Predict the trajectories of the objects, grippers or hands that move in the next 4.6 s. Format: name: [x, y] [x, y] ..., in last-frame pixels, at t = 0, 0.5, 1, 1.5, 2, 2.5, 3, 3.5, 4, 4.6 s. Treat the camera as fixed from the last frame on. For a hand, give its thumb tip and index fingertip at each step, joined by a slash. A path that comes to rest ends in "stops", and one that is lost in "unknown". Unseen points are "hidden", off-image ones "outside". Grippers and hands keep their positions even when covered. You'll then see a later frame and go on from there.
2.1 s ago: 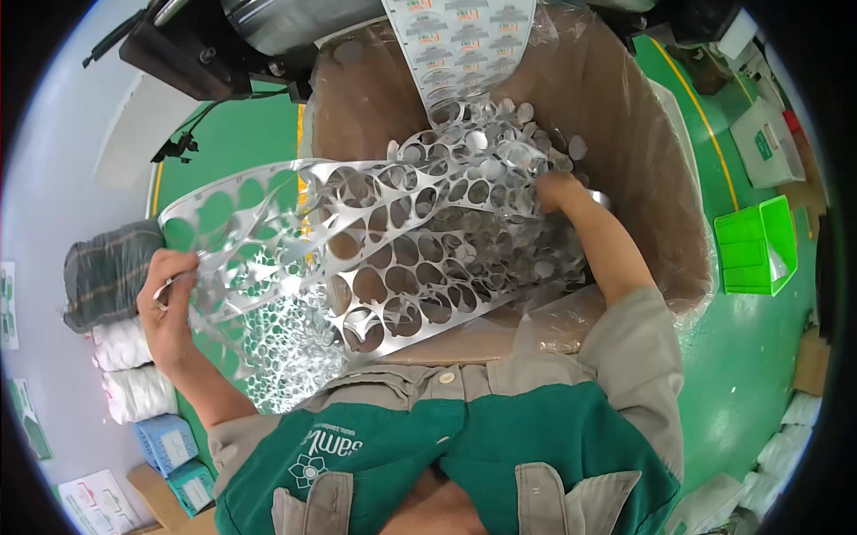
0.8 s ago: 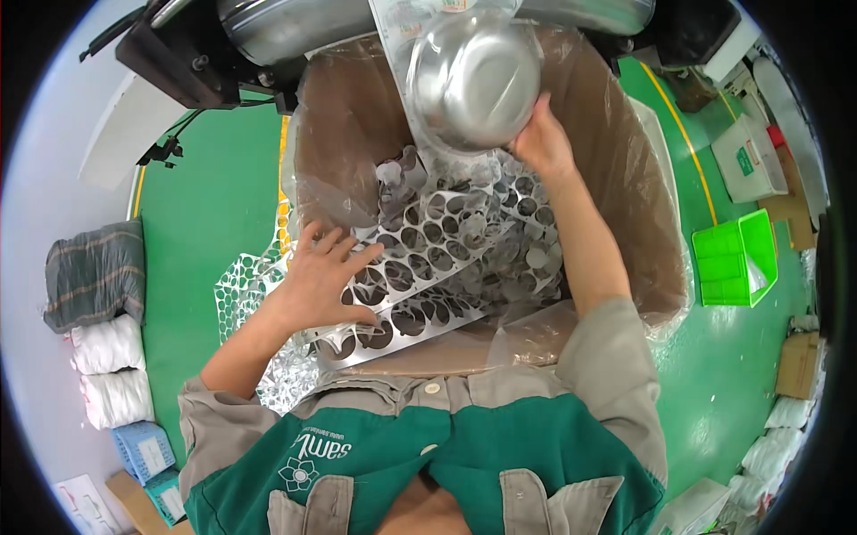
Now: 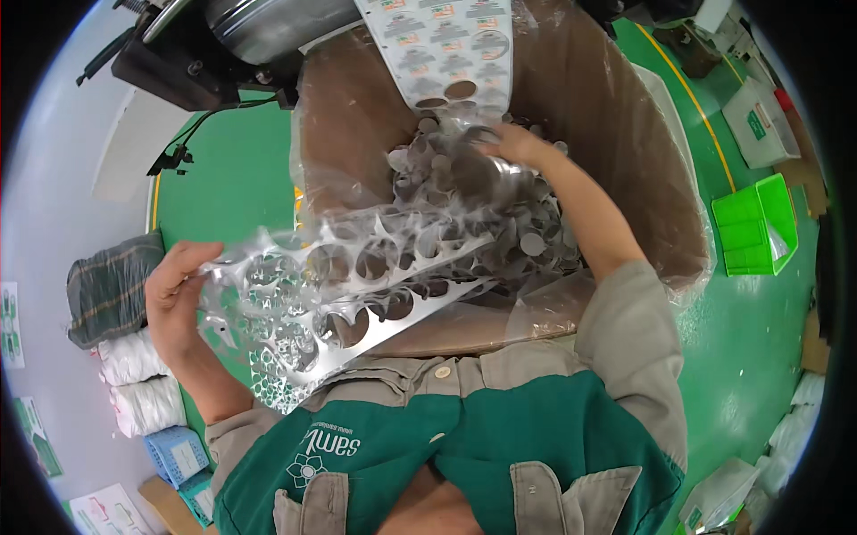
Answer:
stainless steel bowl: [487, 171] [396, 136] [529, 197] [408, 175] [422, 143] [539, 209] [496, 209] [473, 156] [531, 203] [418, 179]
perforated silver foil strip: [335, 281] [348, 284] [353, 258] [359, 283] [361, 271] [378, 260] [330, 291] [381, 280] [372, 266] [359, 276]
left hand: [205, 277]/[214, 246] [230, 227]/[233, 199] [194, 285]/[192, 258] [320, 234]/[297, 204] [295, 241]/[293, 232] [310, 226]/[314, 207] [155, 320]/[145, 310] [337, 234]/[341, 187] [281, 263]/[306, 236] [276, 175]/[290, 162]
right hand: [486, 144]/[494, 133] [493, 65]/[453, 67] [532, 202]/[531, 187] [461, 125]/[447, 133] [511, 84]/[465, 66] [530, 201]/[531, 185] [490, 170]/[507, 158] [458, 147]/[471, 122] [500, 184]/[511, 159] [463, 126]/[449, 134]

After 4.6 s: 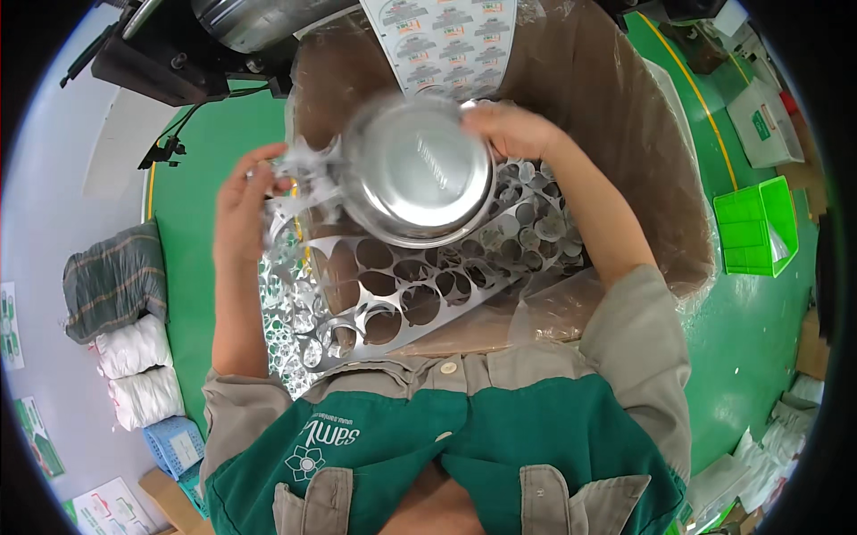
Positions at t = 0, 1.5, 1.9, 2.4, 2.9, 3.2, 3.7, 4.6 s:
stainless steel bowl: [418, 170] [487, 194] [458, 92] [539, 204] [452, 194] [547, 208] [602, 24] [458, 148]
perforated silver foil strip: [355, 274] [332, 271] [360, 243] [339, 241] [300, 243] [347, 246] [387, 242] [328, 272]
left hand: [266, 165]/[281, 152] [203, 318]/[191, 282] [253, 219]/[247, 179] [171, 222]/[168, 189] [85, 247]/[92, 195] [156, 272]/[146, 259] [334, 204]/[345, 169] [176, 339]/[157, 315]
right hand: [468, 116]/[451, 122] [477, 171]/[488, 145] [480, 76]/[474, 57] [536, 207]/[536, 185] [469, 167]/[470, 157] [540, 207]/[535, 190] [575, 47]/[551, 42] [486, 152]/[494, 137]

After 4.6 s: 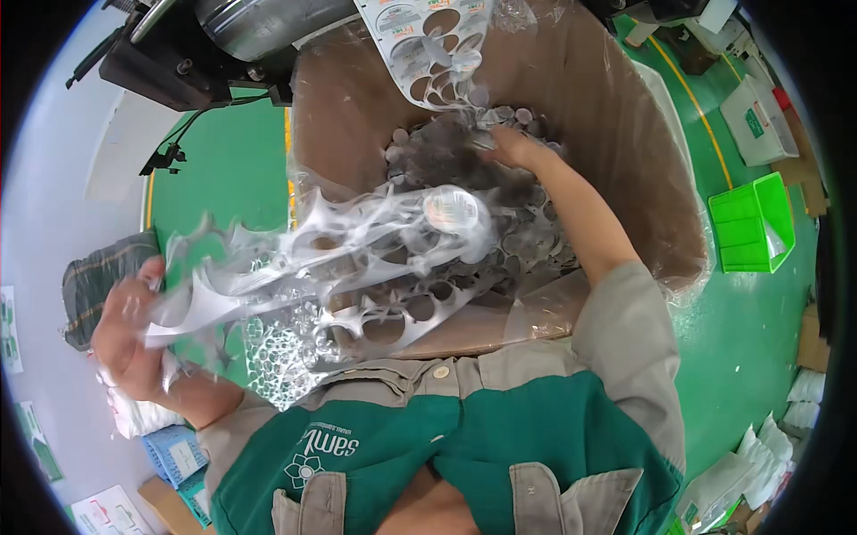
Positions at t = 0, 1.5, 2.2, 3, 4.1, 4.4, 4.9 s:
stainless steel bowl: [455, 154] [521, 205] [522, 196] [513, 155] [468, 143] [444, 73] [476, 157]
perforated silver foil strip: [328, 267] [332, 252] [315, 224] [358, 227] [378, 264] [358, 281] [366, 259]
left hand: [181, 330]/[165, 304] [185, 225]/[178, 182] [111, 237]/[115, 210] [307, 178]/[281, 129] [326, 263]/[336, 221] [302, 279]/[327, 264] [271, 226]/[281, 181]
right hand: [483, 157]/[491, 142] [491, 183]/[502, 165] [517, 197]/[520, 175] [531, 141]/[534, 137] [463, 133]/[464, 110] [508, 37]/[468, 30] [472, 148]/[469, 123]

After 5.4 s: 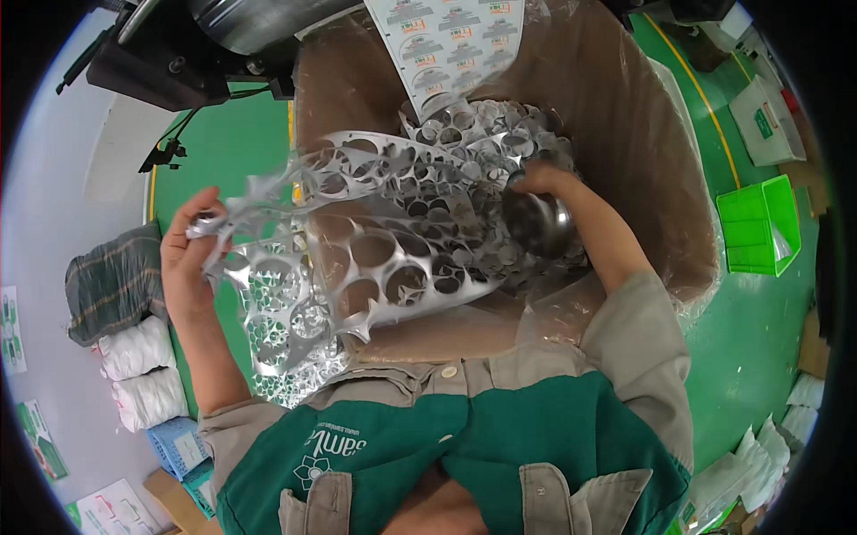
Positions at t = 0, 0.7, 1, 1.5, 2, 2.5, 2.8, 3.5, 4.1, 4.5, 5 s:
stainless steel bowl: [538, 217] [516, 200] [486, 184] [536, 191] [382, 62] [501, 158] [401, 172] [480, 53] [425, 95] [540, 180] [393, 105]
perforated silver foil strip: [348, 234] [308, 270] [376, 251] [422, 254] [348, 232] [378, 248] [273, 271] [343, 241] [346, 239] [315, 260] [382, 234]
left hand: [214, 237]/[212, 194] [116, 326]/[107, 328] [208, 277]/[202, 255] [422, 310]/[426, 229] [221, 204]/[237, 163] [255, 212]/[274, 202] [239, 208]/[245, 187] [204, 243]/[213, 215] [203, 232]/[197, 202] [102, 306]/[102, 292] [312, 233]/[320, 193]
right hand: [514, 196]/[527, 179] [495, 183]/[495, 163] [476, 171]/[464, 151] [532, 160]/[546, 149] outside [497, 166]/[496, 141] [523, 73]/[482, 78] [577, 50]/[514, 35] [503, 45]/[473, 35] [516, 183]/[524, 157] [478, 58]/[453, 38]

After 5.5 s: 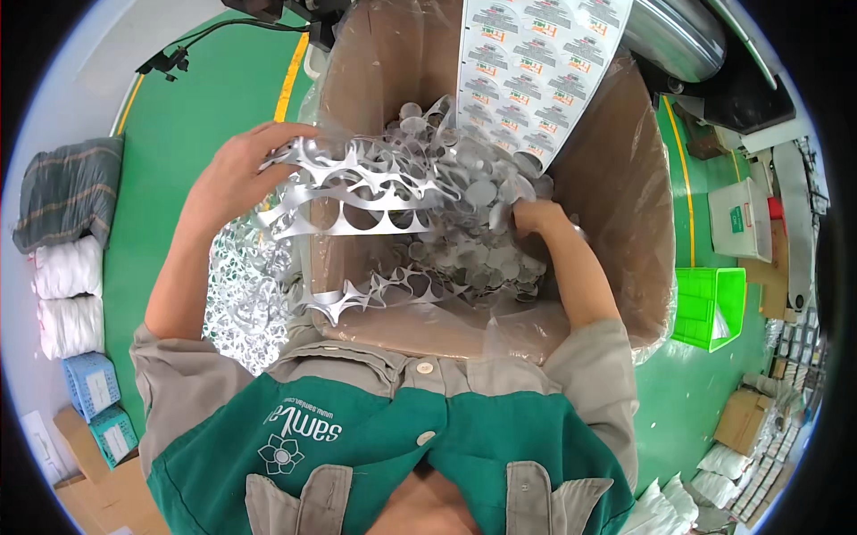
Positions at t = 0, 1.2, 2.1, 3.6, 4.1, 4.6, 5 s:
stainless steel bowl: [542, 234] [518, 182] [505, 189] [507, 250] [517, 125] [506, 221] [563, 96]
perforated silver foil strip: [355, 194] [385, 210] [352, 194] [350, 211] [375, 243] [387, 183] [399, 200]
left hand: [285, 168]/[310, 128] [349, 177]/[388, 170] [219, 175]/[262, 160] [187, 237]/[194, 197] [355, 266]/[381, 215] [338, 168]/[363, 143] [374, 190]/[379, 173]
right hand: [522, 232]/[523, 214] [533, 165]/[557, 164] [501, 194]/[509, 169] [492, 236]/[498, 219] [539, 121]/[543, 102] [497, 212]/[503, 193] [598, 137]/[572, 121]

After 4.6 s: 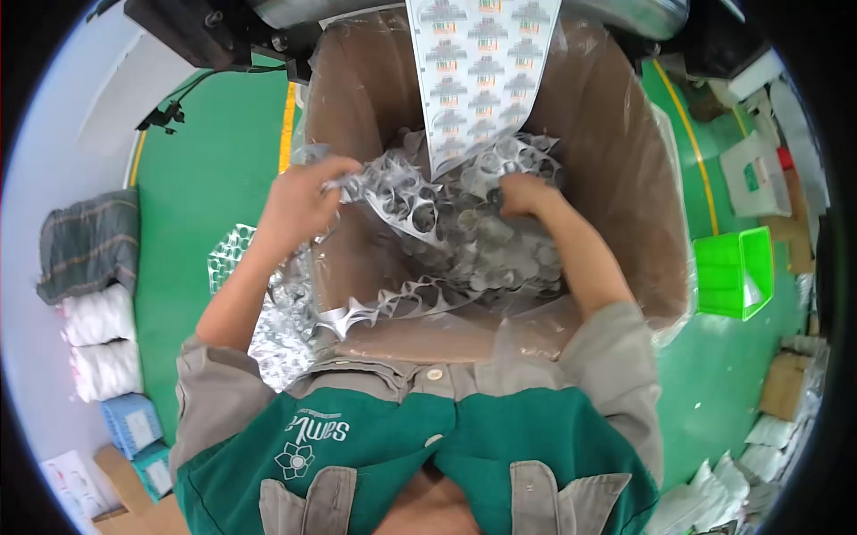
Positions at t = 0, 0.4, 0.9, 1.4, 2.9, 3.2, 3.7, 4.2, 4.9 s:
stainless steel bowl: [516, 221] [545, 84] [482, 155] [499, 195] [485, 218] [515, 224] [534, 223] [430, 160] [457, 121]
perforated silver foil strip: [388, 201] [403, 216] [386, 225] [343, 233] [358, 227] [374, 222] [367, 237] [302, 266] [370, 248]
left hand: [334, 194]/[353, 167] [373, 211]/[374, 194] [339, 218]/[366, 219] [218, 217]/[239, 200] [327, 193]/[315, 153] [320, 196]/[323, 168] [296, 290]/[325, 283] [182, 245]/[176, 237] [332, 237]/[334, 213]
right hand: [505, 213]/[509, 193] [588, 119]/[560, 108] [513, 139]/[502, 115] [492, 189]/[497, 173] [484, 199]/[494, 176] [513, 201]/[508, 189] [531, 219]/[535, 204] [531, 112]/[492, 112] [552, 85]/[519, 72]

